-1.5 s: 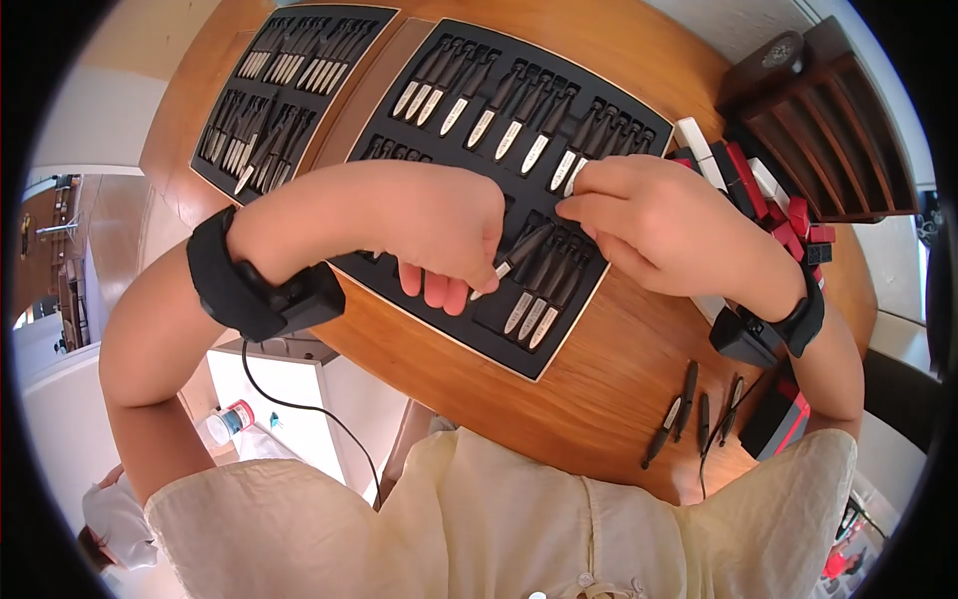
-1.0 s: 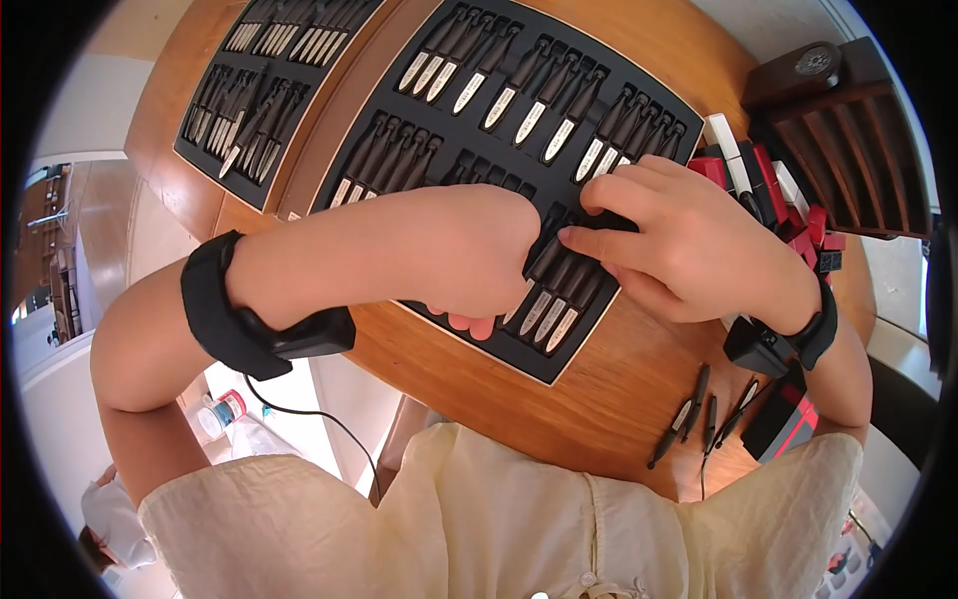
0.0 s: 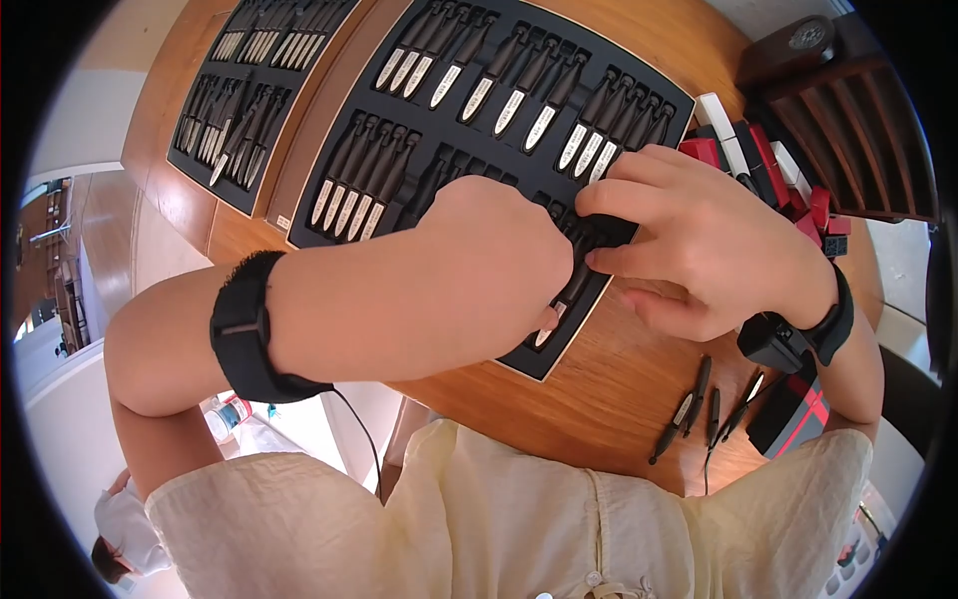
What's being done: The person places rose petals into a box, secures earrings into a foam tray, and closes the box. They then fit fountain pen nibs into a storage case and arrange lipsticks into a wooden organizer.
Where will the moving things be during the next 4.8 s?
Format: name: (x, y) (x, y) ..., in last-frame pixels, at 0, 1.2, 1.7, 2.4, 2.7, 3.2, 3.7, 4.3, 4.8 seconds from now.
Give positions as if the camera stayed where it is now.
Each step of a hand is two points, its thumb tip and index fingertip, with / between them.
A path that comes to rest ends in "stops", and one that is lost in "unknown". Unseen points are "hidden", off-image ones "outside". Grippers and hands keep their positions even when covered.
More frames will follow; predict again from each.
black and silver pen nib: (698, 394) (710, 418) (722, 353) (479, 255) (496, 266) (500, 271) (492, 290) (511, 252) (511, 252)
black and silver pen nib: (741, 406) (741, 406) (741, 406) (741, 406) (741, 406) (741, 406) (741, 406) (741, 406) (741, 442)
left hand: (548, 318)/(488, 297) (690, 387)/(711, 379) (670, 348)/(664, 337) (449, 259)/(420, 272) (476, 270)/(450, 288) (483, 265)/(428, 277) (475, 272)/(447, 251) (690, 404)/(705, 390) (734, 404)/(747, 392)
right hand: (650, 295)/(617, 264) (767, 279)/(758, 262) (762, 269)/(764, 262) (627, 261)/(588, 215) (602, 260)/(556, 217) (599, 254)/(558, 227) (595, 250)/(554, 224) (798, 231)/(781, 215) (804, 265)/(799, 255)

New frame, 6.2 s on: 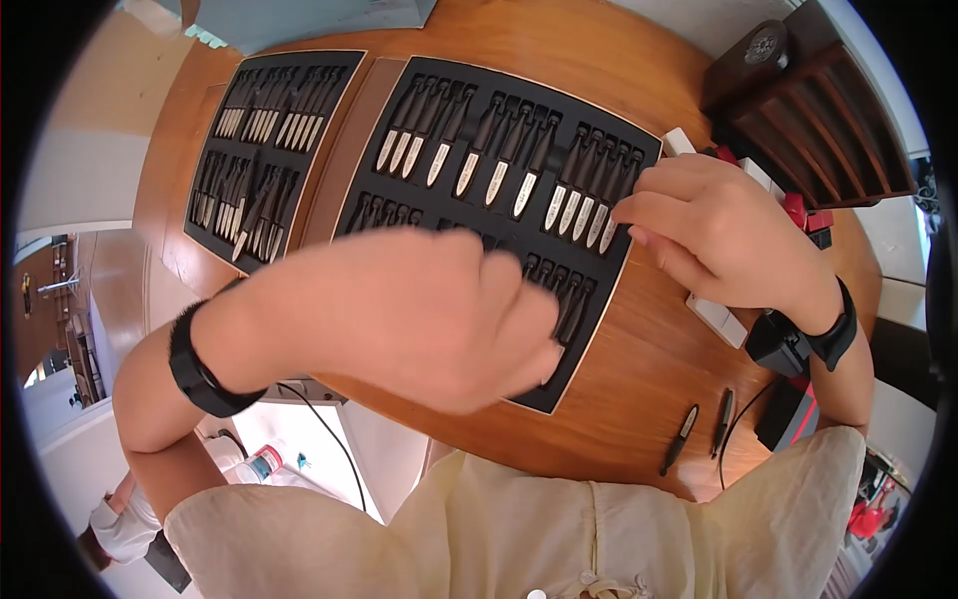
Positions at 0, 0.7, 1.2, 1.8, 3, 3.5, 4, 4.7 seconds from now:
black and silver pen nib: hidden (486, 277) (472, 307) (469, 317) hidden hidden (479, 304) (479, 304)
black and silver pen nib: (721, 422) (721, 422) (721, 422) (721, 422) (728, 442) (721, 349) (535, 242) (438, 288)
left hand: (463, 333)/(453, 330) (459, 352)/(440, 332) (444, 294)/(420, 277) (466, 321)/(429, 290) (712, 402)/(720, 394) (667, 350)/(668, 330) (513, 245)/(487, 249) (435, 282)/(405, 275)
right hand: (651, 237)/(645, 224) (581, 276)/(530, 246) (556, 290)/(524, 272) (550, 293)/(516, 275) (762, 274)/(761, 261) (749, 270)/(747, 259) (581, 200)/(576, 209) (460, 244)/(460, 243)

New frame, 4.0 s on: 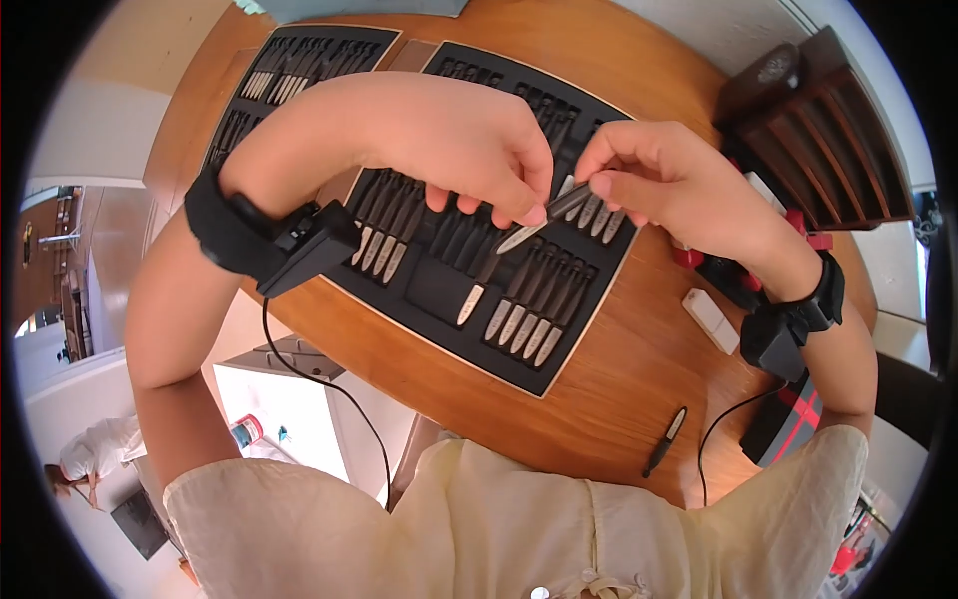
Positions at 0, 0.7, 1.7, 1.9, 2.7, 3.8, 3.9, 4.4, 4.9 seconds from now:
black and silver pen nib: (546, 216) (450, 257) (443, 258) (444, 258) (452, 272) stops
black and silver pen nib: (665, 440) (665, 440) (665, 440) (665, 440) (665, 440) (665, 440) (665, 440) (676, 448) (676, 304)
left hand: (525, 216)/(499, 220) (443, 251)/(414, 242) (435, 263)/(375, 243) (425, 263)/(378, 243) (451, 271)/(426, 234) (607, 356)/(613, 340) (660, 415)/(672, 411) (666, 414)/(672, 406) (629, 304)/(622, 283)
right hand: (592, 183)/(586, 192) (472, 217)/(471, 217) (532, 245)/(496, 219) (532, 245)/(498, 220) (526, 242)/(503, 220) (718, 234)/(713, 214) (744, 239)/(738, 218) (764, 265)/(757, 242) (741, 249)/(720, 242)

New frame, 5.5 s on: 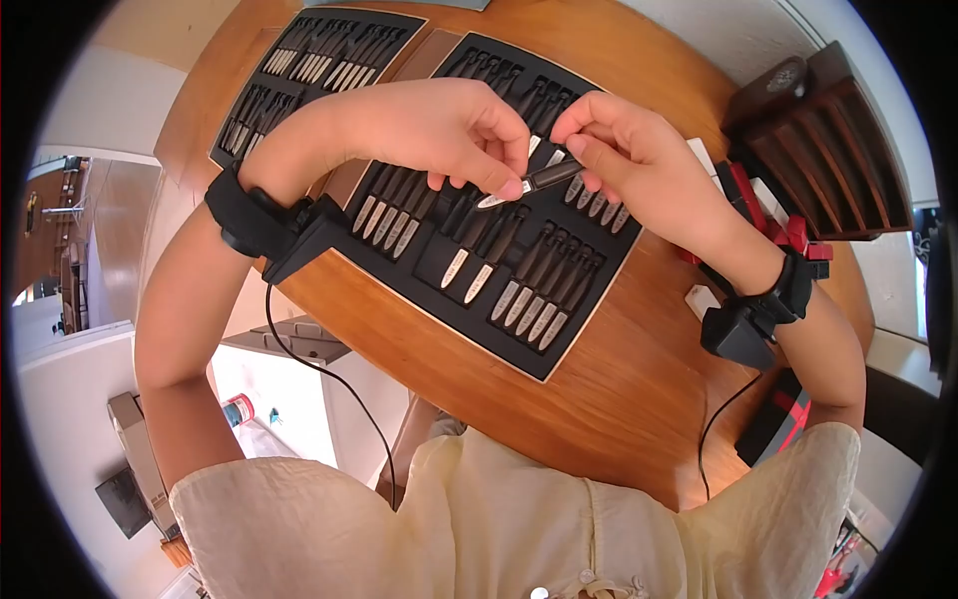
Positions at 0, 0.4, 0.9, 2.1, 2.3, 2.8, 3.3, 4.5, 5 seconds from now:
black and silver pen nib: (531, 183) (466, 200) (438, 230) hidden hidden (447, 233) stops
left hand: (521, 197)/(496, 190) (483, 198)/(454, 192) (437, 223)/(401, 229) (434, 242)/(422, 223) (437, 246)/(418, 227) (447, 234)/(415, 207) (644, 202)/(627, 188) (787, 279)/(791, 250) (803, 295)/(840, 269)
right hand: (573, 145)/(559, 146) (496, 142)/(492, 144) (506, 169)/(482, 171) (512, 214)/(498, 202) (524, 218)/(507, 205) (610, 191)/(601, 177) (875, 250)/(869, 240) (812, 290)/(822, 255) (799, 294)/(805, 271)

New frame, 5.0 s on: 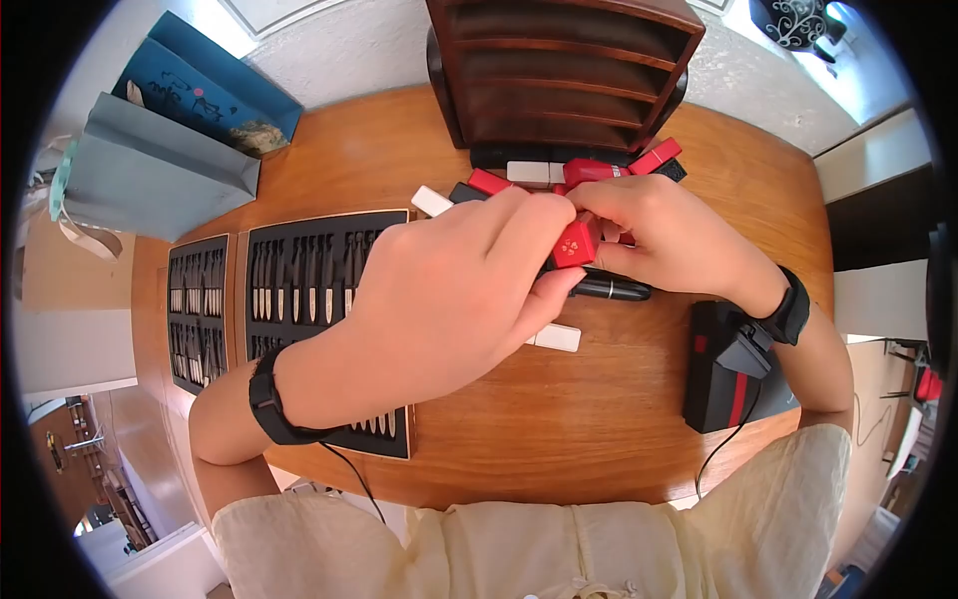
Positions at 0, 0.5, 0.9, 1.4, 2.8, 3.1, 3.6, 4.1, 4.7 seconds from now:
red square lipstick: (573, 243) (520, 162) (472, 68) hidden (472, 68) stops
red square lipstick: (493, 184) (493, 184) (493, 184) (493, 184) (507, 193) (519, 212) (536, 185) (535, 154) hidden
left hand: (544, 274)/(559, 214) (477, 239)/(495, 173) (461, 119)/(464, 88) (478, 86)/(453, 64) (455, 191)/(471, 173) (467, 210)/(497, 182) (492, 216)/(503, 169) (522, 230)/(528, 159) (515, 104)/(498, 73)
right hand: (578, 258)/(578, 224) (587, 205)/(570, 173) (574, 170)/(538, 89) (509, 131)/(499, 57) (593, 226)/(584, 204) (557, 254)/(548, 203) (572, 206)/(567, 159) (643, 181)/(630, 173) (596, 155)/(581, 147)

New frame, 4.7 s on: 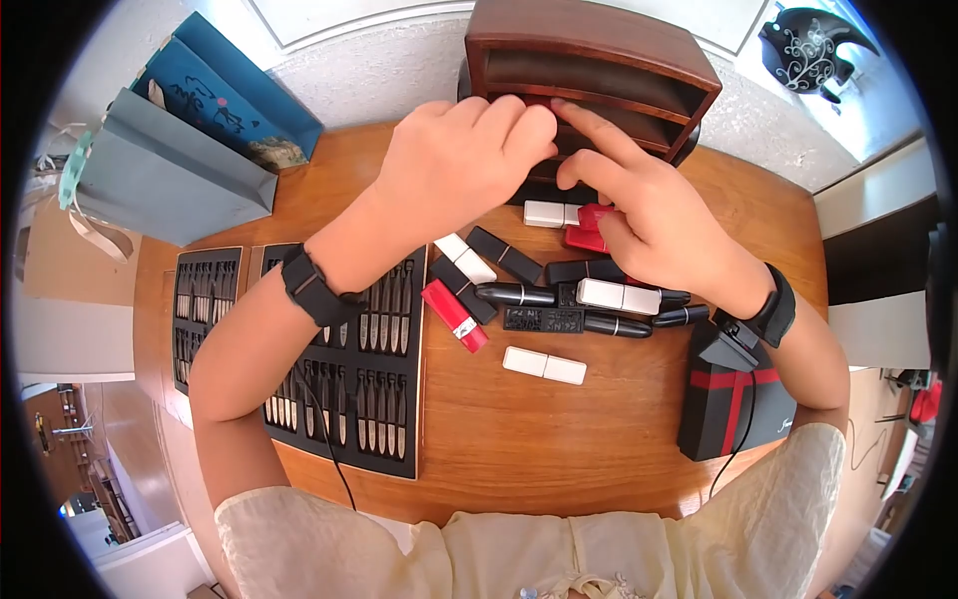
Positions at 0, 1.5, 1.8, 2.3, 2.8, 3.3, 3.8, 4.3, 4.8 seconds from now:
red lipstick with silver band: (596, 217) (622, 222) (617, 225) (580, 207) (578, 144) (574, 132) (570, 121) (567, 112) (567, 112)
red square lipstick: (590, 240) (590, 240) (590, 240) (590, 240) (590, 240) (590, 240) (590, 240) (590, 240) (609, 241)
left hand: (540, 151)/(528, 124) (584, 241)/(597, 208) (587, 235)/(601, 206) (549, 265)/(592, 239) (559, 189)/(589, 184) (537, 145)/(570, 115) (542, 121)/(562, 103) (582, 248)/(584, 234) (584, 248)/(580, 227)
right hand: (613, 206)/(599, 198) (689, 248)/(673, 239) (638, 258)/(637, 216) (590, 219)/(587, 167) (603, 177)/(588, 120) (572, 161)/(601, 152) (599, 139)/(600, 132) (702, 245)/(702, 237) (671, 268)/(669, 249)

